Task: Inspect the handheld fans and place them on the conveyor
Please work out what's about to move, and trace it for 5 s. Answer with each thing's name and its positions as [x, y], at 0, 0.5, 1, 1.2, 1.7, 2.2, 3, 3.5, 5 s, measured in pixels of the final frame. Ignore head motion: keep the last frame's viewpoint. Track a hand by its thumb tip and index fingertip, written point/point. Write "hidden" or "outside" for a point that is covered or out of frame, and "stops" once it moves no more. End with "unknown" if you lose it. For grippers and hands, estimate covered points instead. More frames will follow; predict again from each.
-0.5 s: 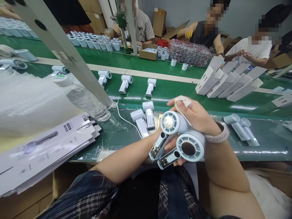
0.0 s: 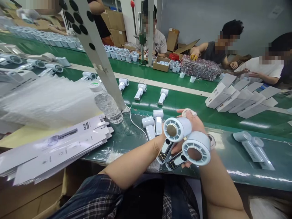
light blue handheld fan: [172, 137] [182, 134] [191, 131] [193, 133] [190, 133] [196, 137] [198, 140] [198, 141] [207, 157]
light blue handheld fan: [190, 152] [196, 121] [208, 141] [211, 144] [208, 146] [216, 148] [213, 148] [213, 150] [207, 150]
white wiping cloth: [188, 113] [169, 129] stops
right hand: [184, 110]/[177, 112] [191, 137]/[187, 130] [206, 153]/[200, 140] [210, 157]/[203, 141] [211, 147]/[200, 145] [221, 152]/[215, 143] [216, 149]/[214, 140] [219, 151]/[214, 138] [215, 158]/[206, 132]

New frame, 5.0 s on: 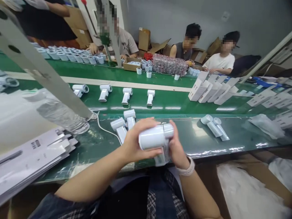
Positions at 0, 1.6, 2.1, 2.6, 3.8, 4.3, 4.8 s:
light blue handheld fan: [153, 139] hidden hidden [195, 123] stops
light blue handheld fan: [167, 135] hidden hidden [202, 122] stops
light blue handheld fan: [127, 95] [127, 95] [132, 98] [143, 120] [116, 110] [120, 112] [115, 113]
light blue handheld fan: [151, 97] [149, 89] [144, 93] [141, 111] [142, 105] [141, 105] [142, 108]
right hand: [172, 139]/[171, 120] [134, 95]/[135, 91] [143, 102]/[143, 102] [148, 139]/[151, 128] [140, 134]/[142, 140] [142, 133]/[142, 142] [145, 132]/[145, 141]

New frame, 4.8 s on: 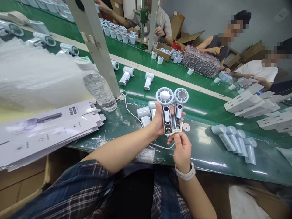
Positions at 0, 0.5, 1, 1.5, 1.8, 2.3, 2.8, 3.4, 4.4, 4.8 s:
light blue handheld fan: [166, 108] [169, 110] [171, 113] [194, 130] [184, 118] [188, 119] [184, 117] [183, 119] [181, 117] [186, 125]
light blue handheld fan: [180, 106] [183, 106] [184, 109] [203, 118] [211, 132] [207, 130] [206, 132] [203, 132] [196, 133] [202, 137]
left hand: [158, 98]/[171, 114] [161, 105]/[173, 117] [164, 109]/[177, 117] [191, 135]/[188, 130] [189, 132]/[184, 121] [192, 134]/[187, 123] [188, 133]/[181, 120] [186, 131]/[181, 122] [178, 127]/[175, 119] [186, 124]/[184, 123]
right hand: [176, 132]/[171, 140] [177, 131]/[174, 140] [180, 132]/[175, 139] [193, 134]/[194, 126] [203, 141]/[201, 133] [198, 139]/[198, 130] [198, 140]/[199, 132] [199, 138]/[197, 133] [188, 135]/[191, 136] [211, 139]/[194, 132]

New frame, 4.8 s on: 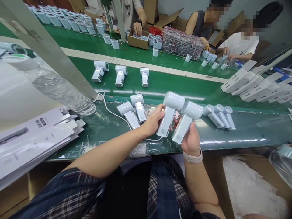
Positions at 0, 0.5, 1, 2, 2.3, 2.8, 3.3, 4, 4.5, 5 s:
light blue handheld fan: [170, 112] [175, 114] [174, 115] [178, 120] [176, 129] hidden hidden [195, 109] [194, 112] [194, 112]
light blue handheld fan: [188, 120] [192, 123] [195, 126] [194, 127] [196, 135] [206, 130] [217, 124] [205, 109] [203, 112] [203, 112]
light blue handheld fan: [120, 75] [120, 75] [120, 75] [120, 75] [120, 75] [120, 75] [120, 75] [120, 75] [120, 75] [120, 83]
light blue handheld fan: [145, 76] [145, 76] [145, 76] [145, 76] [145, 76] [145, 76] [145, 76] [145, 76] [139, 68] [130, 70]
white wiping cloth: [152, 112] [152, 112] [152, 112] [152, 112] [152, 112] [152, 112] [152, 112] [160, 119] [164, 124] [156, 121]
left hand: [168, 110]/[169, 110] [173, 124]/[175, 116] [172, 120]/[176, 114] [176, 122]/[174, 118] [176, 126]/[178, 122] unknown
right hand: [195, 120]/[180, 117] [198, 122]/[187, 120] [201, 124]/[189, 124] [196, 125]/[193, 122] [181, 137]/[198, 123] unknown

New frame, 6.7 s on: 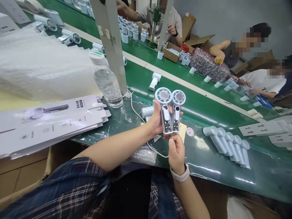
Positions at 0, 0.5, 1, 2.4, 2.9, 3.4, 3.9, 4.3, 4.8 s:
light blue handheld fan: [165, 107] [171, 114] [191, 128] [197, 125] [192, 124] [194, 126] [191, 125] [195, 130] [186, 118]
light blue handheld fan: [177, 108] [184, 110] [193, 110] [212, 135] [209, 136] [208, 137] [207, 138] [202, 131] [191, 121]
left hand: [157, 97]/[171, 114] [162, 111]/[175, 121] [185, 132]/[187, 126] [190, 137]/[184, 128] [187, 131]/[181, 124] [190, 132]/[183, 126] [188, 132]/[183, 124] [180, 116]/[183, 131] [171, 105]/[179, 120]
right hand: [172, 136]/[167, 140] [178, 132]/[174, 141] [187, 135]/[188, 125] [193, 141]/[195, 135] [195, 141]/[194, 134] [195, 141]/[193, 137] [194, 140]/[192, 135] [192, 132]/[193, 122] [180, 122]/[178, 123]

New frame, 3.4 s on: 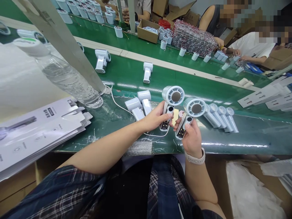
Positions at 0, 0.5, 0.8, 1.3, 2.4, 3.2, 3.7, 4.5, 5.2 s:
light blue handheld fan: [171, 105] [171, 105] [166, 107] [159, 99] [167, 115] [161, 101] [170, 104] [164, 104] [174, 110]
light blue handheld fan: [192, 114] [191, 115] [185, 108] [173, 101] [180, 108] [183, 98] [191, 113] [194, 115] [195, 114]
white wiping cloth: hidden hidden hidden hidden [168, 120] [159, 106] [153, 98] stops
left hand: [176, 114]/[170, 110] [176, 115]/[171, 108] [160, 99]/[171, 114] [149, 89]/[164, 104] [174, 107]/[173, 124] [159, 104]/[172, 106] [165, 108]/[175, 103] [165, 107]/[167, 102] [170, 114]/[169, 105]
right hand: [185, 122]/[183, 118] [183, 121]/[181, 116] [179, 114]/[180, 104] [170, 107]/[168, 109] [169, 107]/[172, 100] [177, 109]/[173, 103] [193, 120]/[187, 114] [201, 115]/[189, 113] [201, 114]/[196, 108]

